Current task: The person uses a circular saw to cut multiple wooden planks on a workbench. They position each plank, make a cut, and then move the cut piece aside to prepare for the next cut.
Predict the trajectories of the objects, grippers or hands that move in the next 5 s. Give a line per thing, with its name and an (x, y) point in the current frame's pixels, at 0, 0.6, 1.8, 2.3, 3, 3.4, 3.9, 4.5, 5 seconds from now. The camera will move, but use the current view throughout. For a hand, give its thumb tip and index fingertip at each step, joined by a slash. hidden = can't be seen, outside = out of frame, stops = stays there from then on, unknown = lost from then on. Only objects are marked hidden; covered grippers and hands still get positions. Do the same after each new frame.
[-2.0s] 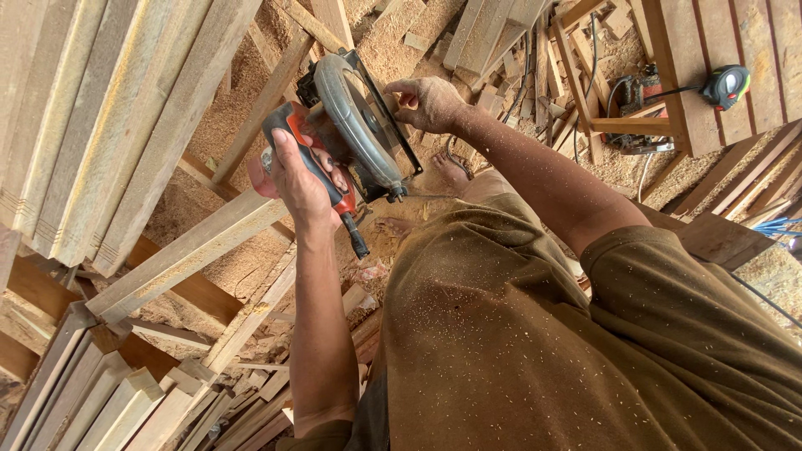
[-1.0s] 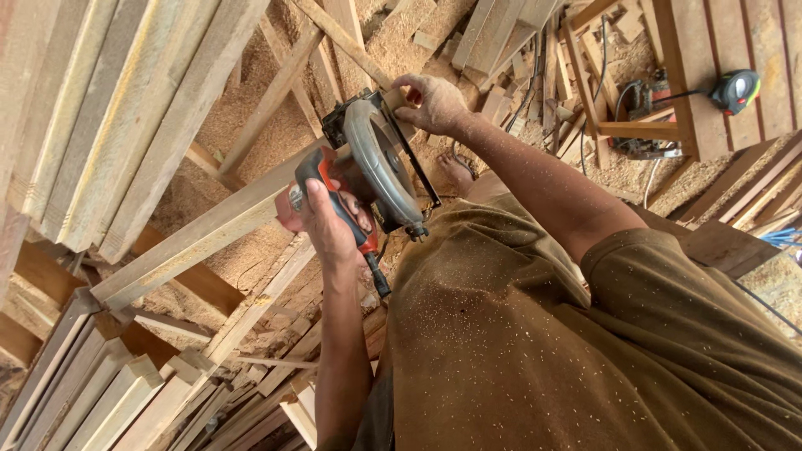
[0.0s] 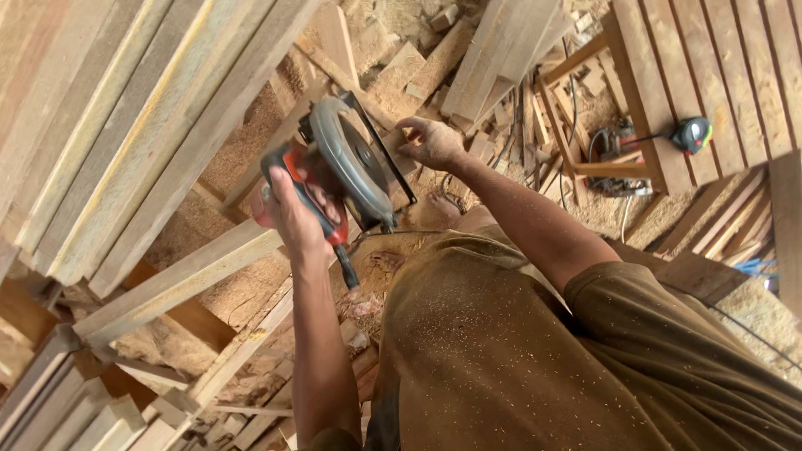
red and grey circular saw: (331, 173) (200, 356) (177, 349) (173, 346) (173, 345) (171, 340) (173, 340) (176, 339) (144, 353)
pale wooden plank with yellow streak: (244, 244) (283, 201) (264, 207) (264, 204) (220, 104) (184, 5) (186, 11) (180, 31) outside
left hand: (272, 169)/(302, 174) (154, 385)/(177, 354) (134, 380)/(166, 353) (128, 381)/(155, 358) (129, 383)/(151, 358) (123, 387)/(147, 362) (128, 386)/(153, 361) (131, 368)/(163, 345) (109, 371)/(144, 343)
right hand: (400, 152)/(397, 127) (346, 178)/(325, 132) (265, 214)/(277, 184) (247, 223)/(248, 189) (209, 102)/(204, 65) outside (127, 46)/(89, 15) (113, 136)/(92, 115) (81, 379)/(91, 345)

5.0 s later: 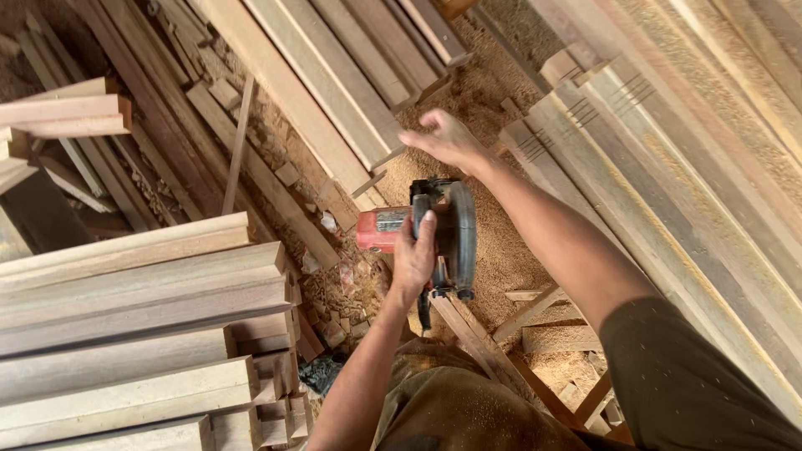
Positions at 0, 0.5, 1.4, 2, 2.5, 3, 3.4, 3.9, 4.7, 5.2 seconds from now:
red and grey circular saw: (430, 236) (429, 237) (427, 256) (426, 255) (431, 259) (428, 280) (373, 325) (280, 320) (261, 294) (310, 321)
greyish wooden plank: (320, 69) (344, 61) (514, 208) (554, 294) (577, 317) (590, 330) (570, 349) (540, 355) stops
reddish wooden plank with rough edge: (282, 85) (282, 85) (282, 85) (282, 85) (282, 85) (282, 85) (282, 85) (282, 85) (322, 149) (400, 211)
left hand: (430, 214)/(429, 214) (430, 216)/(427, 213) (415, 224)/(420, 231) (406, 221)/(409, 237) (415, 226)/(412, 239) (421, 264)/(421, 258) (355, 322)/(355, 309) (265, 318)/(264, 307) (243, 295)/(245, 289) (289, 316)/(289, 309)
right hand: (406, 138)/(426, 126) (395, 128)/(427, 127) (653, 352)/(669, 333) outside (649, 444)/(691, 419) (531, 306)/(581, 269) (521, 334)/(553, 294) (356, 208)/(391, 157) (418, 272)/(443, 222) (558, 394)/(585, 331)

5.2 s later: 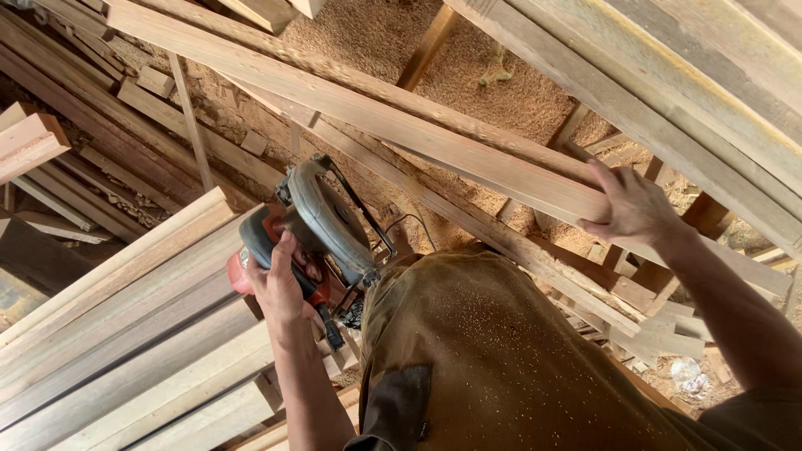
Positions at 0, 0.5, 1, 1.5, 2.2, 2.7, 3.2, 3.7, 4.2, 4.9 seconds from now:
red and grey circular saw: (309, 236) (410, 232) (432, 232) (404, 237) (363, 246) (343, 233) (413, 245) (427, 250) (412, 252) (381, 234)
greyish wooden plank: (539, 200) (539, 200) (539, 200) (539, 200) (539, 200) (539, 200) (539, 200) (539, 200) (539, 200) (581, 217)
reddish wooden plank with rough edge: (363, 106) (510, 162) (570, 150) (571, 159) (555, 139) (534, 137) (567, 155) (571, 137) (602, 136) (501, 79)
left hand: (286, 236)/(285, 230) (392, 226)/(389, 219) (413, 235)/(407, 224) (384, 238)/(378, 225) (331, 253)/(332, 261) (297, 235)/(310, 251) (380, 253)/(382, 245) (398, 251)/(398, 244) (383, 256)/(383, 243) (355, 237)/(351, 222)
right hand: (580, 233)/(591, 163) (701, 277)/(708, 212) (542, 172)/(564, 139) (545, 152)/(571, 137) (564, 154)/(593, 138) (790, 286)/(764, 300) (661, 223)/(695, 203) (568, 217)/(594, 173) (531, 155)/(555, 112) (457, 197)/(472, 132)

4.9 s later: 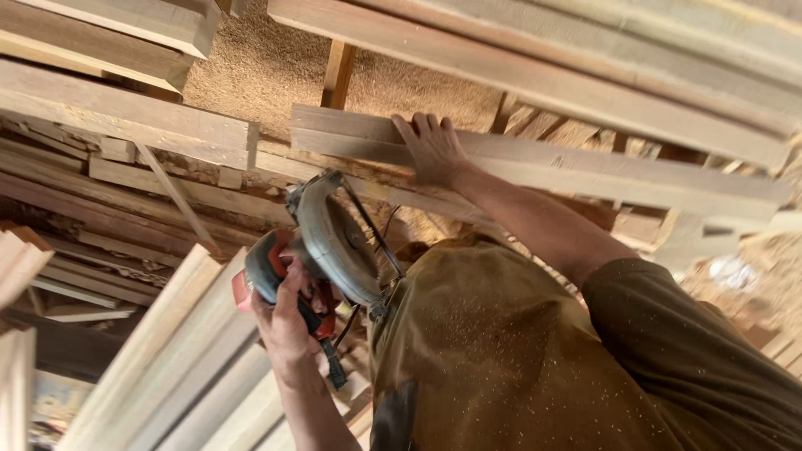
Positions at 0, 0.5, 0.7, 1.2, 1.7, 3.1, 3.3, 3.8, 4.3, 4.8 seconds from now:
red and grey circular saw: (320, 257) (289, 219) (305, 207) (323, 206) (327, 201) (327, 193) (326, 191) (326, 185) (325, 180) (326, 172)
greyish wooden plank: (526, 165) (531, 186) (532, 187) (503, 187) stops
left hand: (294, 270)/(288, 255) (272, 239)/(271, 210) (292, 216)/(292, 198) (275, 193)/(305, 178) (281, 191)/(312, 179) (279, 180)/(311, 186) (276, 176)/(305, 188) (279, 172)/(312, 168) (276, 163)/(311, 162) (276, 151)/(309, 150)
right hand: (405, 183)/(397, 116) (427, 197)/(428, 149) (390, 178)/(407, 147) (382, 175)/(399, 148) stops

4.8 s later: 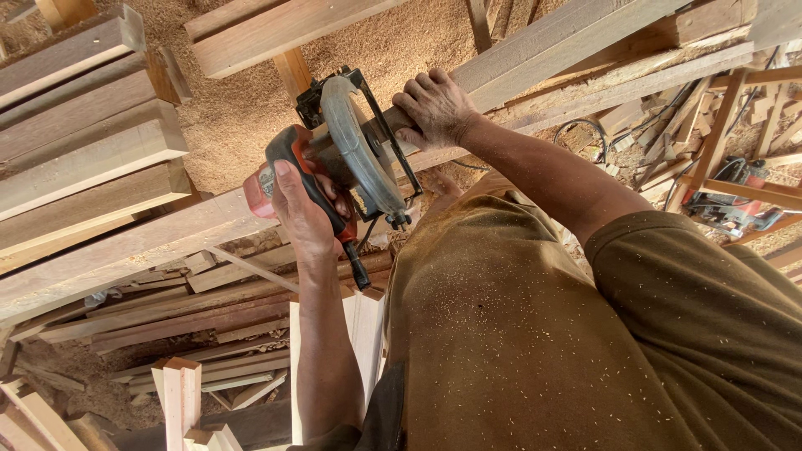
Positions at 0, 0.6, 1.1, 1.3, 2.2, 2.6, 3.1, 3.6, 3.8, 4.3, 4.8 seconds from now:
red and grey circular saw: (333, 155) (320, 127) (352, 195) (344, 185) (305, 143) (290, 221) (302, 229) (433, 205) (510, 197) (637, 127) (718, 92)
greyish wooden plank: (526, 60) (531, 56) (540, 52) (542, 49) (566, 24) (569, 24) (493, 41) (453, 41) (454, 44) (444, 87) (478, 84)
left hand: (273, 163)/(307, 146) (255, 134)/(295, 131) (301, 208)/(311, 174) (293, 200)/(309, 167) (243, 149)/(285, 138) (230, 251)/(245, 201) (236, 275)/(257, 220) (375, 246)/(379, 201) (467, 246)/(445, 200) (603, 135)/(595, 128) (694, 85)/(680, 95)
right hand: (398, 134)/(402, 98) (395, 132)/(401, 98) (398, 133)/(404, 97) (397, 134)/(402, 98) (412, 141)/(403, 86) (507, 85)/(488, 33) (464, 41)/outside outside outside (687, 33)/(686, 12) (674, 54)/(682, 18)

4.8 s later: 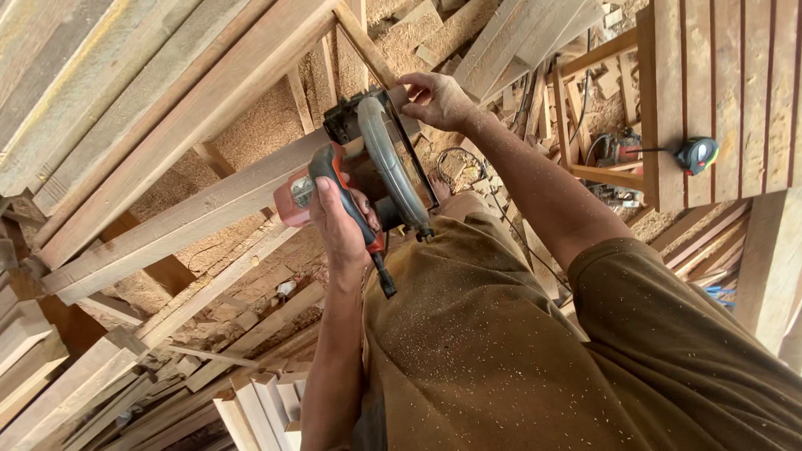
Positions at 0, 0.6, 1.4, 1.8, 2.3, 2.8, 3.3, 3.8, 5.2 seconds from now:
red and grey circular saw: (363, 169) (363, 160) (357, 153) (355, 151) (352, 144) (346, 137) (341, 125) (329, 101) (327, 112)
left hand: (317, 183)/(346, 177) (311, 168)/(340, 170) (305, 161)/(334, 164) (301, 155)/(331, 161) (299, 146)/(330, 152) (291, 138)/(323, 147) (281, 123)/(314, 135) (267, 91)/(302, 107) (267, 102)/(298, 117)

